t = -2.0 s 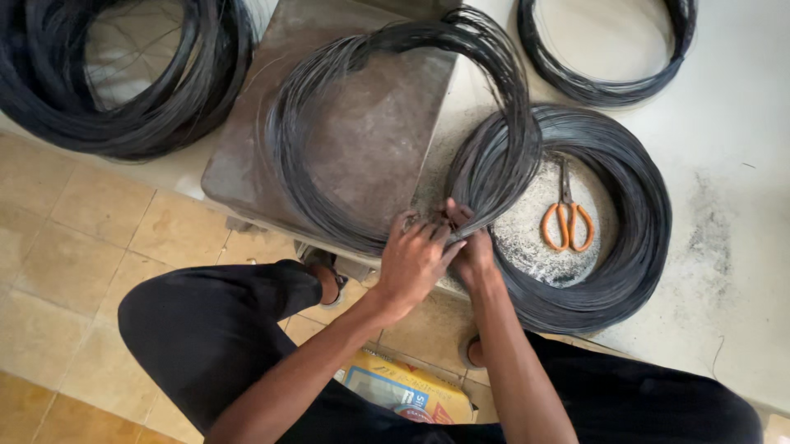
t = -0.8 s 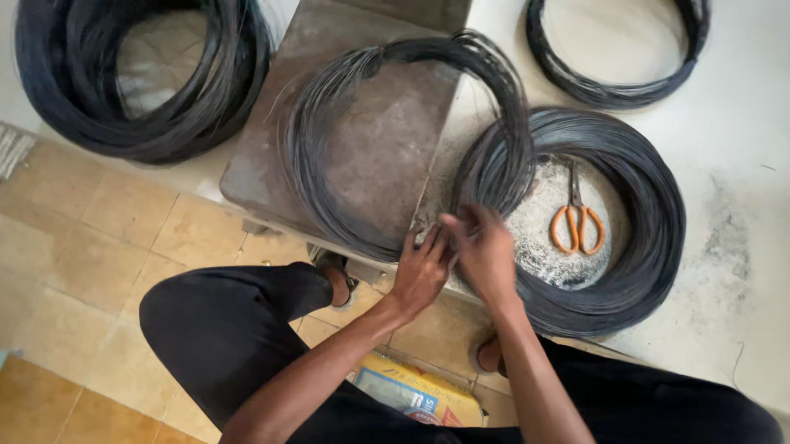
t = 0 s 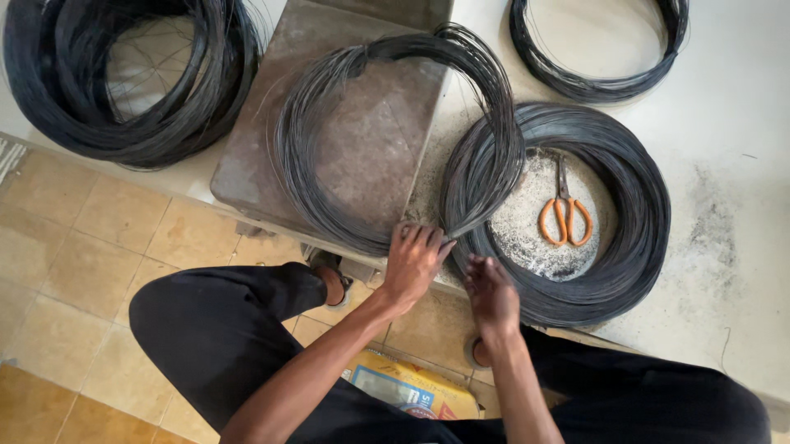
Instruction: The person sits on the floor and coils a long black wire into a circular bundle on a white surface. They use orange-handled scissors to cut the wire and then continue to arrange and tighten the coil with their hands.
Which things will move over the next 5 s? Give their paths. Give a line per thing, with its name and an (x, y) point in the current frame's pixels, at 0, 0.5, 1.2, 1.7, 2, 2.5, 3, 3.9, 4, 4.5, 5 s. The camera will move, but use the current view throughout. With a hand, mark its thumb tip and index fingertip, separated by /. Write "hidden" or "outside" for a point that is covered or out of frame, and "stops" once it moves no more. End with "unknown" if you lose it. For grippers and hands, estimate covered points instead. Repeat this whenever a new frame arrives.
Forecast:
left hand: (456, 246)/(440, 237) (455, 244)/(438, 237) (414, 222)/(418, 219) (392, 235)/(386, 230) (399, 233)/(389, 223) (411, 222)/(399, 218) (424, 256)/(427, 218) (426, 256)/(433, 244) (426, 255)/(432, 244) (426, 254)/(432, 246) (416, 264)/(429, 248)
right hand: (487, 260)/(480, 260) (446, 208)/(444, 211) (450, 230)/(444, 231) (445, 246)/(443, 235) (426, 248)/(419, 224) (422, 257)/(418, 234) (426, 241)/(424, 240) (453, 243)/(445, 256) (455, 242)/(440, 234) (432, 220)/(435, 213) (461, 188)/(516, 165)

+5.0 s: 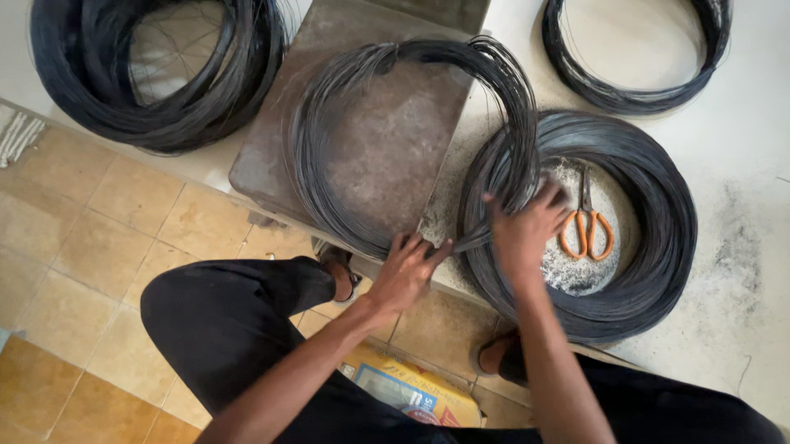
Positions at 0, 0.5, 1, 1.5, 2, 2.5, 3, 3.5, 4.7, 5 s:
thin tied coil of black wire: (416, 149) (410, 139) (402, 121) (402, 120) (401, 115) (396, 115) (391, 117) (384, 115) stops
left hand: (431, 269)/(446, 254) (403, 271)/(416, 240) (333, 194)/(358, 150) (463, 176)/(460, 169) (458, 220)/(473, 195) (447, 232)/(448, 209) (430, 231)/(438, 191) (429, 240)/(413, 192) (425, 170)/(428, 167) (433, 155)/(436, 150)
right hand: (483, 195)/(543, 176) (480, 193)/(494, 178) (382, 247)/(410, 220) (486, 223)/(470, 217) (482, 142)/(477, 180) (467, 181)/(461, 198) (505, 190)/(506, 189) (496, 194)/(486, 197) (439, 216)/(439, 221) (432, 213)/(439, 192)

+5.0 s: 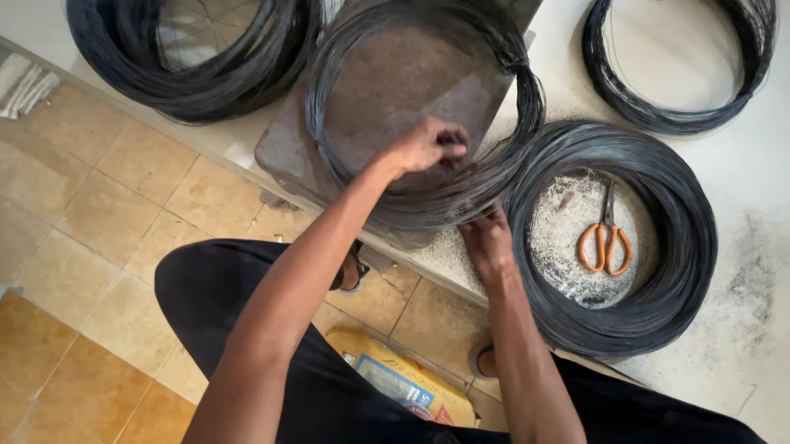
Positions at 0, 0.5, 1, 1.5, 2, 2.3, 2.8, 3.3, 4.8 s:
left hand: (468, 155)/(471, 150) (459, 176)/(463, 172) (460, 218)/(482, 154) (448, 213)/(468, 183) (450, 211)/(463, 192) (456, 213)/(459, 196) (468, 221)/(459, 198) (473, 218)/(461, 199) (471, 209)/(464, 191)
right hand: (463, 213)/(473, 193) (463, 204)/(458, 200) (463, 233)/(463, 229) (462, 241)/(457, 235) (473, 256)/(466, 248) (486, 220)/(477, 219) (496, 223)/(487, 218) (454, 254)/(450, 250) (496, 236)/(504, 245)

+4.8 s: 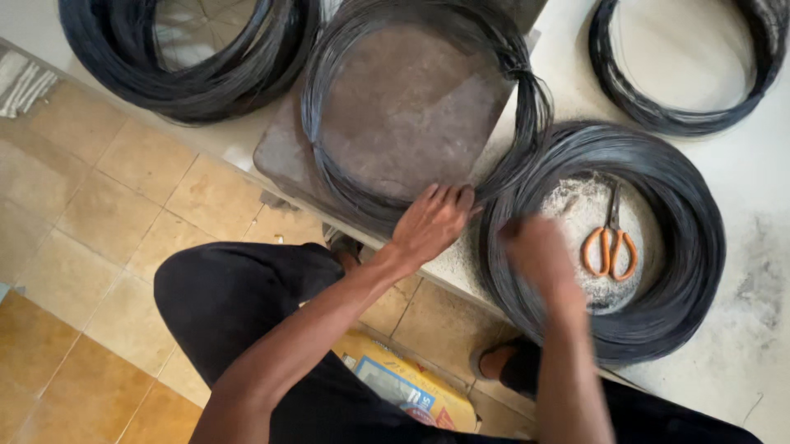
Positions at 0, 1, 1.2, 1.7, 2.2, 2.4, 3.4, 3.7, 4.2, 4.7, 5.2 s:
left hand: (475, 209)/(467, 191) (463, 205)/(462, 189) (459, 206)/(459, 190) (467, 210)/(459, 198) (464, 212)/(461, 202) (466, 209)/(462, 202) (473, 206)/(472, 193) (475, 207)/(474, 189) (472, 209)/(469, 190) (475, 219)/(471, 193) (466, 221)/(455, 217)
right hand: (500, 236)/(507, 245) (475, 209)/(470, 216) (476, 212)/(471, 208) (472, 223)/(467, 219) (496, 217)/(496, 228) (480, 200)/(485, 199) (482, 181)/(511, 153) (489, 219)/(489, 221) (472, 209)/(469, 205) (496, 214)/(502, 195) (475, 199)/(477, 176)

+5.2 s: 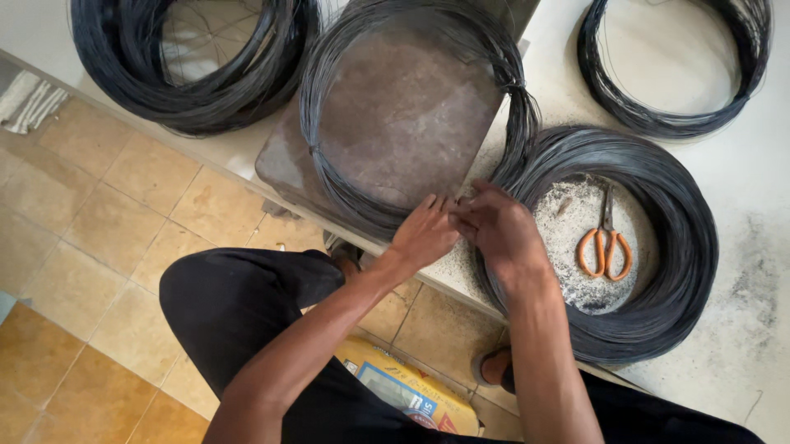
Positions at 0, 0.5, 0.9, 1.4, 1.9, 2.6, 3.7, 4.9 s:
thin tied coil of black wire: (420, 118) (420, 115) (424, 109) (427, 106) (605, 168) outside (768, 74) (768, 74)
left hand: (462, 226)/(451, 222) (475, 223)/(464, 193) (428, 171)/(418, 155) (327, 99)/(307, 89) (431, 128)/(401, 108) (625, 24)/outside (556, 211)/(566, 201) (520, 305)/(523, 294)
right hand: (469, 203)/(472, 182) (534, 220)/(557, 207) (528, 148)/(528, 162) (496, 157)/(499, 161) (653, 259)/(657, 256) outside (650, 244)/(667, 234) (650, 346)/(676, 363)

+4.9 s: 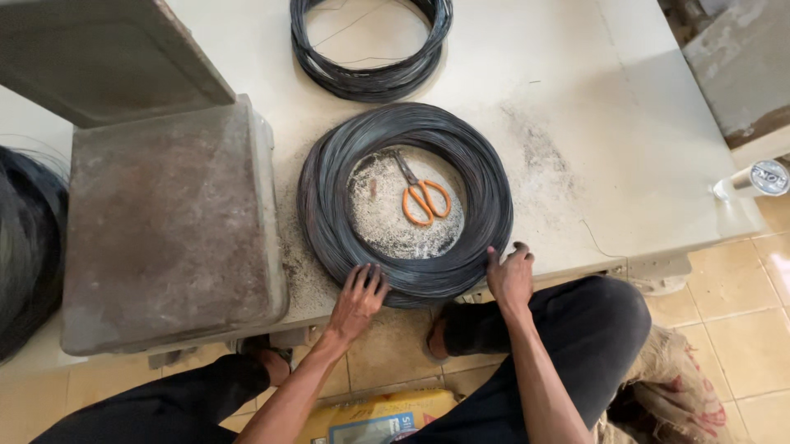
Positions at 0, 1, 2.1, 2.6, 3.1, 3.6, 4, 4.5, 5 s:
left hand: (386, 291)/(382, 280) (387, 289)/(383, 279) (388, 299)/(393, 283) (379, 257)/(387, 241) (367, 160)/(365, 144) (359, 166)/(349, 151) (369, 181)/(365, 169) (362, 178)/(354, 155) (357, 156)/(350, 143)
right hand: (490, 250)/(518, 247) (500, 241)/(513, 238) (501, 181)/(507, 181) (512, 171)/(516, 172) (515, 176)/(517, 175) (507, 204)/(517, 207) (514, 197)/(519, 202) stops

